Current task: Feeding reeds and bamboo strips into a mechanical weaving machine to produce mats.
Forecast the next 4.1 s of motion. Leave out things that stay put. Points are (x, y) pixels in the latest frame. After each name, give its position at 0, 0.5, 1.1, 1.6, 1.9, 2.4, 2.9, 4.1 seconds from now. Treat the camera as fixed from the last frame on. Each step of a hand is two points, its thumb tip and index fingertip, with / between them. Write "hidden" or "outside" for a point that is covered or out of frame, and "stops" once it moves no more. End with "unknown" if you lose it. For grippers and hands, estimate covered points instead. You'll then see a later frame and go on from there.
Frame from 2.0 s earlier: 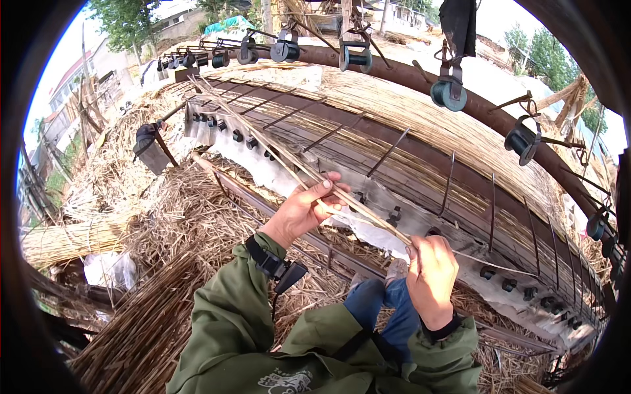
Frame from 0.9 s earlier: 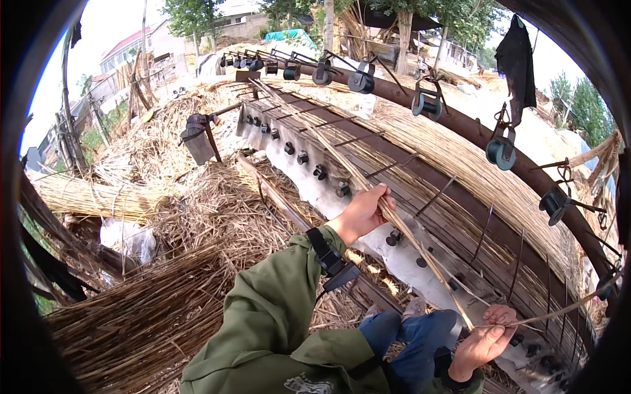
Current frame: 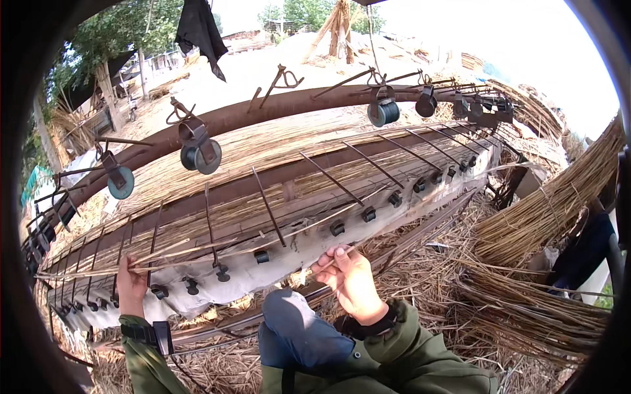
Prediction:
small bunch of reeds: (133, 267) (134, 271) (123, 281) (122, 282) (126, 272) (135, 240) (135, 240) hidden
single long reed: (404, 219) (337, 165) (270, 164) hidden hidden hidden hidden hidden
left hand: (123, 255)/(128, 257) (123, 258)/(129, 262) (116, 268)/(121, 271) (114, 268)/(119, 270) (121, 260)/(130, 261) (165, 308)/(157, 302) (254, 358)/(255, 354) (278, 356)/(276, 350)
right hand: (341, 248)/(331, 252) (264, 199)/(276, 210) (257, 282)/(247, 272) (265, 281)/(262, 277) (290, 282)/(272, 270) (281, 200)/(283, 183) (273, 332)/(265, 314) (273, 305)/(267, 300)

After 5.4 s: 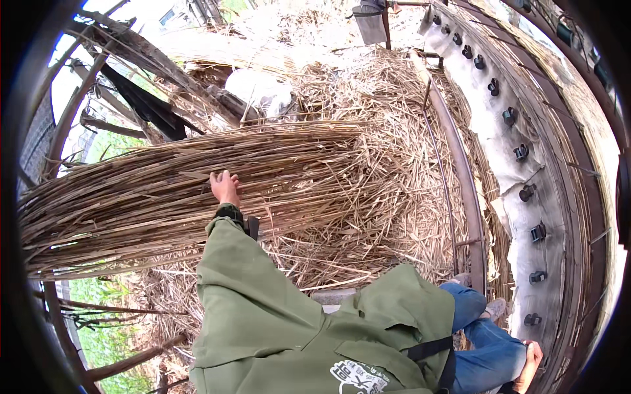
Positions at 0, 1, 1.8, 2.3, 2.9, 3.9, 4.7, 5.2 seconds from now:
single long reed: hidden (258, 87) outside (533, 316) (576, 282) hidden hidden hidden
left hand: (228, 172)/(216, 173) (340, 107)/(342, 112) (504, 309)/(510, 307) (526, 270)/(533, 268) (570, 281)/(580, 279) (534, 329)/(544, 326) (561, 284)/(560, 280) (534, 370)/(541, 367)

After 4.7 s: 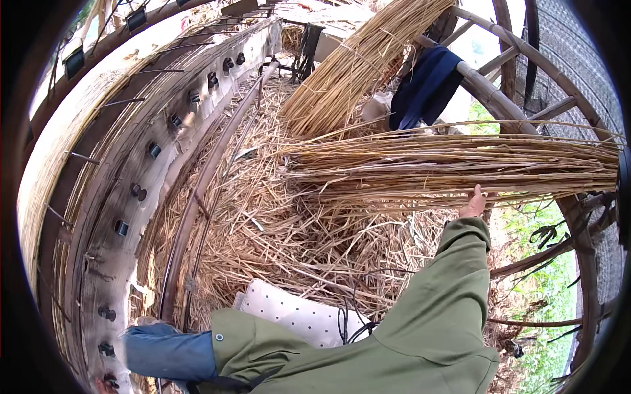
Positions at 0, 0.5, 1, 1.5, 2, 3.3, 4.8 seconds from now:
single long reed: hidden (256, 68) hidden (154, 316) (74, 257) hidden hidden
left hand: (95, 378)/(95, 375) (102, 344)/(93, 335) unknown
right hand: (478, 185)/(477, 188) (265, 193)/(267, 196) outside/(165, 387) (151, 338)/(140, 336) (84, 304)/(70, 293) (136, 383)/(127, 383) (126, 364)/(122, 361)

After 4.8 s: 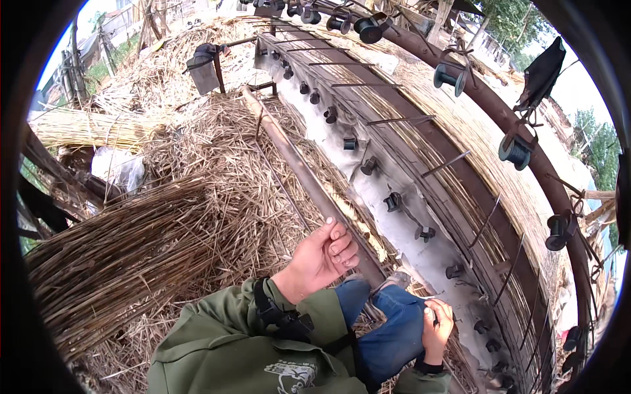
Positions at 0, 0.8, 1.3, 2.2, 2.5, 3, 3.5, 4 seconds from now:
small bunch of reeds: hidden hidden hidden (404, 67) (456, 321) (416, 349) (358, 313) (388, 289)
left hand: (334, 220)/(334, 239) (266, 218)/(274, 227) (90, 257)/(86, 266) (229, 183)/(229, 176) (273, 249)/(277, 241) (236, 249)/(223, 236) (269, 251)/(276, 258) (351, 252)/(356, 255)
right hand: (426, 310)/(429, 305) (432, 290)/(424, 295) (443, 292)/(435, 295) (405, 306)/(427, 278) (377, 333)/(406, 283) (375, 324)/(368, 321) (427, 364)/(424, 348) (464, 363)/(461, 365)

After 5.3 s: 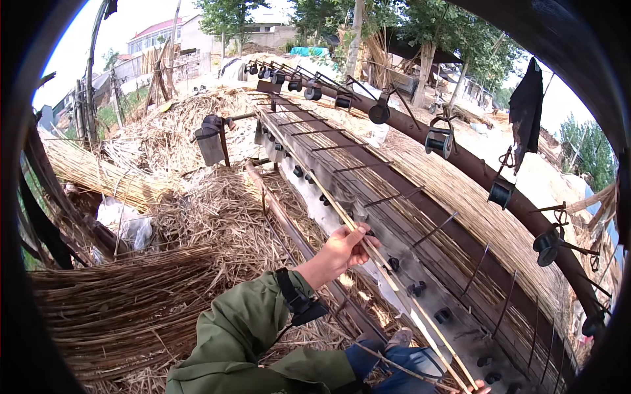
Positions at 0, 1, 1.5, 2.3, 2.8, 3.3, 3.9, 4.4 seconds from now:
small bunch of reeds: (380, 261) (389, 270) (481, 358) (526, 295) hidden hidden hidden hidden
single long reed: (394, 364) (405, 363) outside outside (378, 346) (392, 349) (391, 349) (404, 271)
left hand: (360, 227)/(368, 230) (392, 257)/(398, 267) (418, 242)/(423, 249) (415, 336)/(416, 337) outside (396, 383)/(399, 381) (394, 348)/(400, 354) (404, 256)/(411, 264)
right hand: (490, 389)/(475, 386) (464, 382)/(447, 383) outside outside outside outside outside (463, 383)/(457, 362)

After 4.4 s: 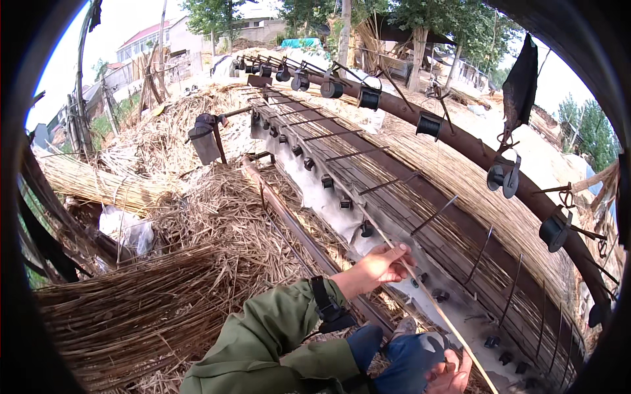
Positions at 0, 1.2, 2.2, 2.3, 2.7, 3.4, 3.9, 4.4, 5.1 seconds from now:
left hand: (402, 245)/(409, 253) (462, 251)/(460, 249) (453, 350)/(459, 342) (453, 350)/(458, 340) (450, 341)/(454, 333) (442, 328)/(444, 323) (444, 333)/(444, 328) (452, 386)/(473, 371) outside/(477, 374)
right hand: (469, 377)/(463, 354) (432, 370)/(424, 367) unknown

